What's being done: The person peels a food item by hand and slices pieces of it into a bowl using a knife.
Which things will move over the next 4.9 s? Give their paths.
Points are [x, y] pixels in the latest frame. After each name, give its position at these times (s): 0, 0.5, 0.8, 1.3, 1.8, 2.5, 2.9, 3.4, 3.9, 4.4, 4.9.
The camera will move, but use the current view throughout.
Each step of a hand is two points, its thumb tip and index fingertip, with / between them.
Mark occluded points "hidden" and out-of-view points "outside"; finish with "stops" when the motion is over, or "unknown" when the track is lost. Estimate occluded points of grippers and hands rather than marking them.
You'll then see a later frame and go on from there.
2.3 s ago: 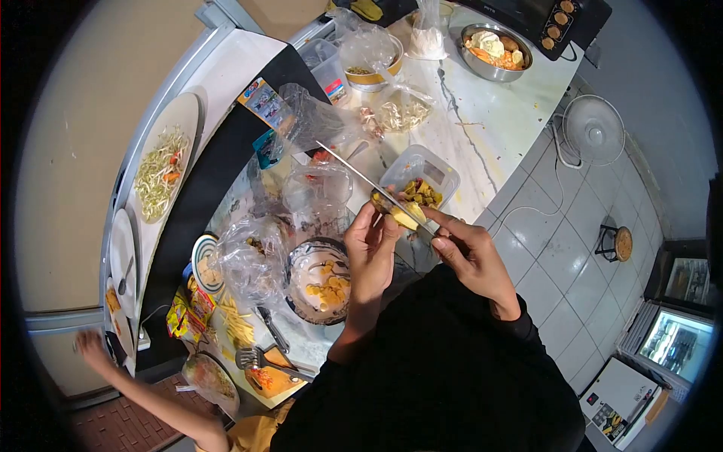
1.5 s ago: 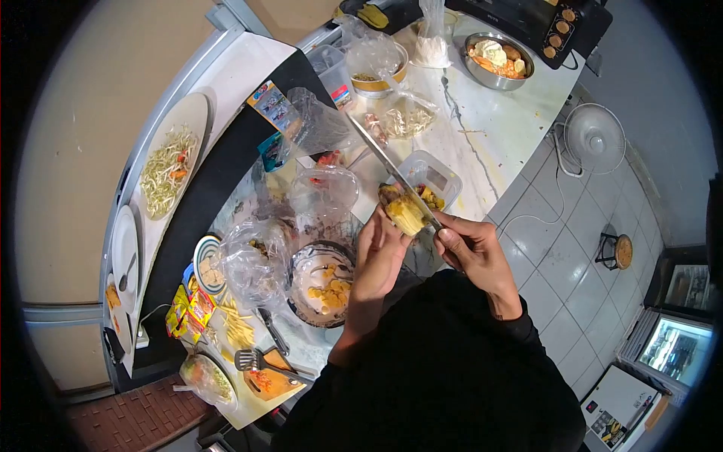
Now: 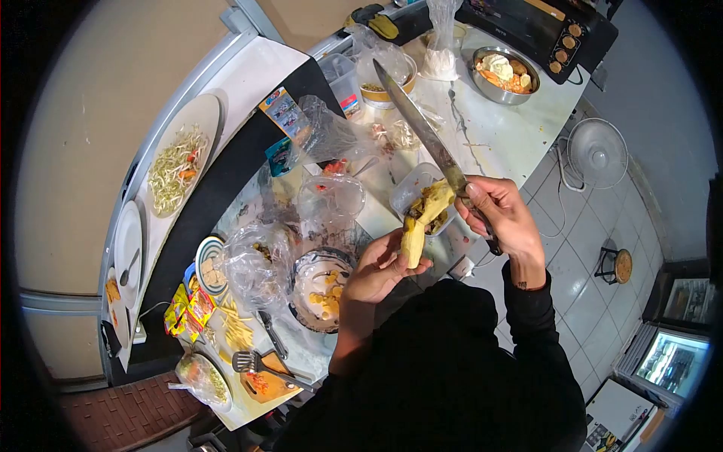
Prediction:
large kitchen knife: [438, 153] [448, 149] [419, 175] [403, 192] [380, 227] [381, 219] [409, 184] [406, 184] [390, 221] [382, 226] [381, 225]
small ripe banana: [413, 240] [416, 241] [408, 228] [403, 227] [404, 234] [405, 240] [405, 237] [397, 225] [403, 232] stops
left hand: [406, 255]/[414, 224] [412, 260]/[421, 228] [413, 250]/[408, 217] [409, 249]/[399, 215] [394, 248]/[400, 229] [404, 258]/[409, 232] [406, 256]/[406, 222] [403, 246]/[392, 212] [412, 248]/[399, 214] [412, 251]/[403, 221] [407, 248]/[403, 234]
right hand: [469, 184]/[457, 203] [469, 170]/[460, 191] [452, 198]/[449, 180] [444, 217]/[439, 191] [427, 250]/[416, 212] [429, 244]/[415, 212] [443, 218]/[433, 200] [442, 214]/[442, 197] [433, 242]/[428, 206] [426, 249]/[422, 199] [424, 246]/[418, 204]

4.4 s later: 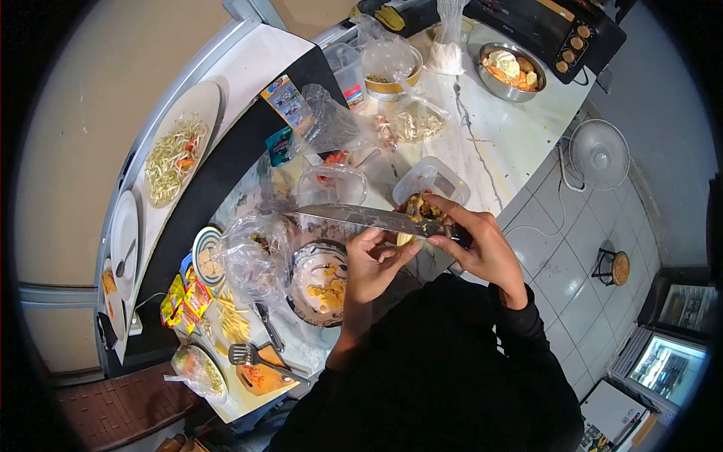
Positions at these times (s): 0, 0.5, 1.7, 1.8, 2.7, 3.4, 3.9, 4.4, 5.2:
large kitchen knife: [386, 220] [385, 219] [416, 191] [421, 189] [439, 171] [432, 180] [434, 180] [440, 182] [445, 183]
small ripe banana: [407, 232] [404, 231] [411, 217] [414, 213] [401, 190] [411, 187] [415, 196] [411, 199] [419, 201]
left hand: [415, 246]/[407, 216] [410, 243]/[407, 229] [410, 235]/[405, 208] [412, 227]/[409, 201] [387, 197]/[400, 182] [409, 196]/[407, 181] [407, 204]/[402, 183] [409, 207]/[405, 188] [414, 209]/[408, 184]
right hand: [431, 245]/[428, 194] [429, 242]/[424, 199] [449, 219]/[434, 207] [451, 217]/[433, 209] [462, 199]/[445, 190] [454, 207]/[438, 195] [454, 206]/[434, 216] [461, 206]/[435, 206] [464, 208]/[442, 213]

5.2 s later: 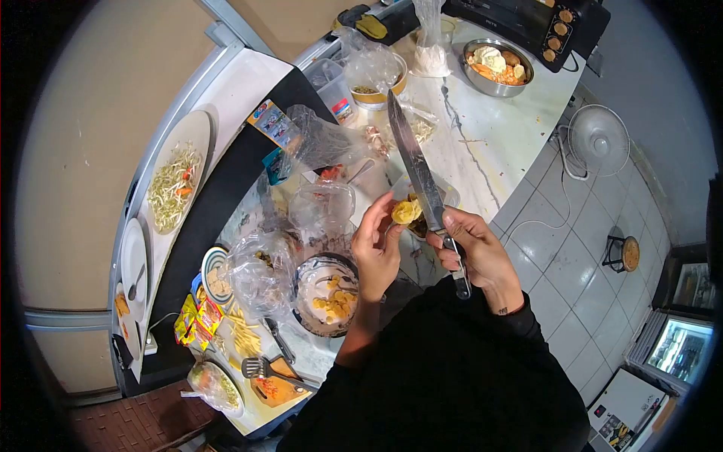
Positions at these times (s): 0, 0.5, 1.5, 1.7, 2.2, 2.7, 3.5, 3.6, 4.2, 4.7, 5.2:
large kitchen knife: [427, 192] [426, 192] [441, 187] [442, 190] [419, 190] [403, 203] [459, 234] [483, 247] [441, 196] [513, 227] [424, 209]
small ripe banana: [406, 211] [399, 212] [379, 207] [369, 204] [384, 207] [378, 209] [387, 207] [390, 206] [382, 210] [385, 207] [366, 213]
left hand: [402, 220]/[393, 196] [397, 218]/[387, 193] [383, 218]/[377, 192] [372, 215]/[368, 191] [380, 215]/[378, 197] [375, 220]/[378, 201] [387, 215]/[387, 200] [387, 213]/[386, 198] [379, 221]/[381, 202] [382, 219]/[386, 198] [362, 226]/[369, 213]
right hand: [448, 215]/[427, 221] [449, 211]/[429, 219] [463, 207]/[441, 215] [463, 209]/[444, 222] [447, 215]/[441, 222] [446, 231]/[445, 210] [487, 253]/[491, 248] [512, 272]/[514, 261] [465, 230]/[475, 199] [530, 274]/[542, 247] [469, 243]/[466, 193]

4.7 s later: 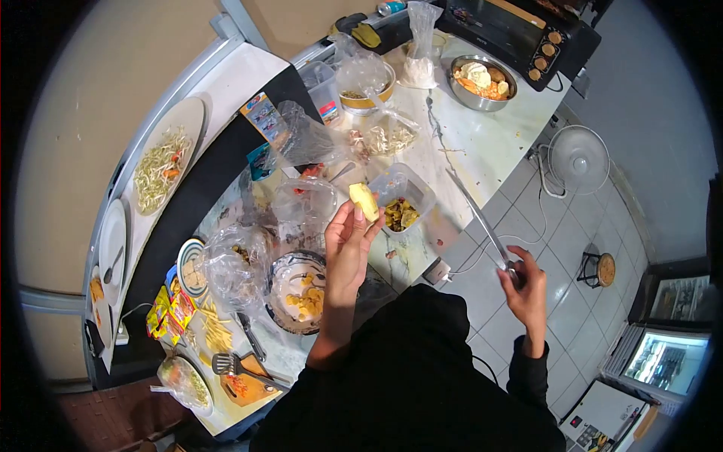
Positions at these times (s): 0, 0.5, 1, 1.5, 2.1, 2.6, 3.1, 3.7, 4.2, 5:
large kitchen knife: [487, 228] [401, 207] [393, 217] [388, 221] [449, 241] [371, 246] [365, 251] [365, 249] [366, 248] [358, 245]
small ripe banana: [364, 201] [346, 207] [350, 210] [346, 204] [357, 205] [390, 212] [398, 221] [400, 223] [403, 227] [399, 248]
left hand: [360, 212]/[365, 193] [341, 218]/[348, 207] [340, 218]/[348, 211] [345, 220]/[347, 210] [349, 217]/[360, 205] [372, 224]/[388, 208] [378, 230]/[398, 216] [381, 241]/[396, 219] [390, 255]/[399, 225] [381, 262]/[385, 237]
right hand: [503, 274]/[514, 248] [443, 242]/[442, 193] [438, 245]/[439, 189] [434, 244]/[446, 192] [433, 244]/[441, 218] [419, 272]/[433, 221] [418, 278]/[431, 225] [415, 276]/[432, 219] [418, 273]/[433, 220] [412, 269]/[418, 217]

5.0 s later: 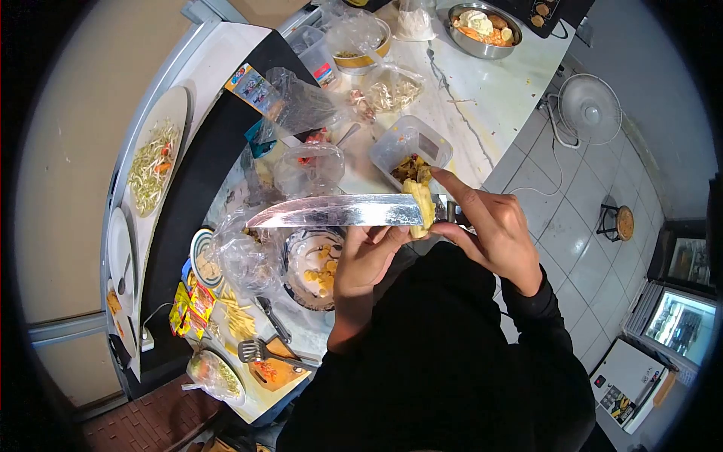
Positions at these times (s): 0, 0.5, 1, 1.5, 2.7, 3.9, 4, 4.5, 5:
large kitchen knife: [373, 210] [367, 167] [397, 139] [393, 137] [376, 145] [366, 195] [368, 197] [366, 215] [365, 202]
small ripe banana: [419, 209] [413, 212] [403, 193] [397, 181] [389, 177] [389, 162] [390, 164] [384, 171] [380, 168]
left hand: [400, 227]/[402, 198] [403, 218]/[413, 194] [393, 204]/[403, 186] [387, 191]/[398, 175] [379, 182]/[385, 160] [375, 178]/[386, 154] [376, 178]/[386, 154] [374, 184]/[384, 162] [377, 188]/[379, 165]
right hand: [437, 232]/[439, 171] [438, 207]/[429, 161] [445, 185]/[437, 155] [439, 180]/[432, 147] [433, 186]/[434, 159] [426, 210]/[423, 170] [427, 211]/[425, 171] [424, 223]/[422, 183] [425, 217]/[422, 178]

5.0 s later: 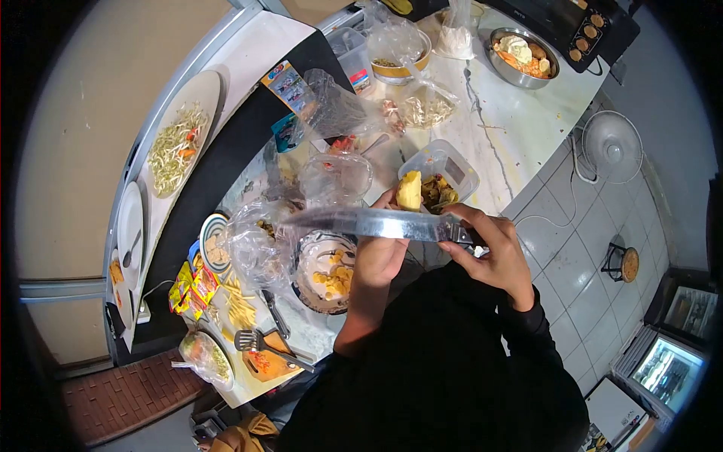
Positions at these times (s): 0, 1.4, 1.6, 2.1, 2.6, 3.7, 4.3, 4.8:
large kitchen knife: [391, 224] [385, 232] [385, 227] [383, 223] [394, 193] [386, 223] [388, 233] [385, 222]
small ripe banana: [409, 192] [416, 198] [421, 198] [421, 201] [421, 222] [407, 196] [404, 195] [417, 194]
left hand: [404, 211]/[408, 188] [398, 205]/[408, 174] [403, 210]/[411, 178] [409, 224]/[413, 182] [404, 224]/[412, 192] [388, 219]/[402, 189] [385, 214]/[398, 186] [402, 221]/[405, 196]
right hand: [445, 247]/[449, 209] [442, 254]/[446, 215] [442, 252]/[449, 213] [443, 249]/[454, 212] [450, 232]/[466, 193] [438, 246]/[447, 209] [445, 250]/[456, 212] [440, 248]/[454, 209]

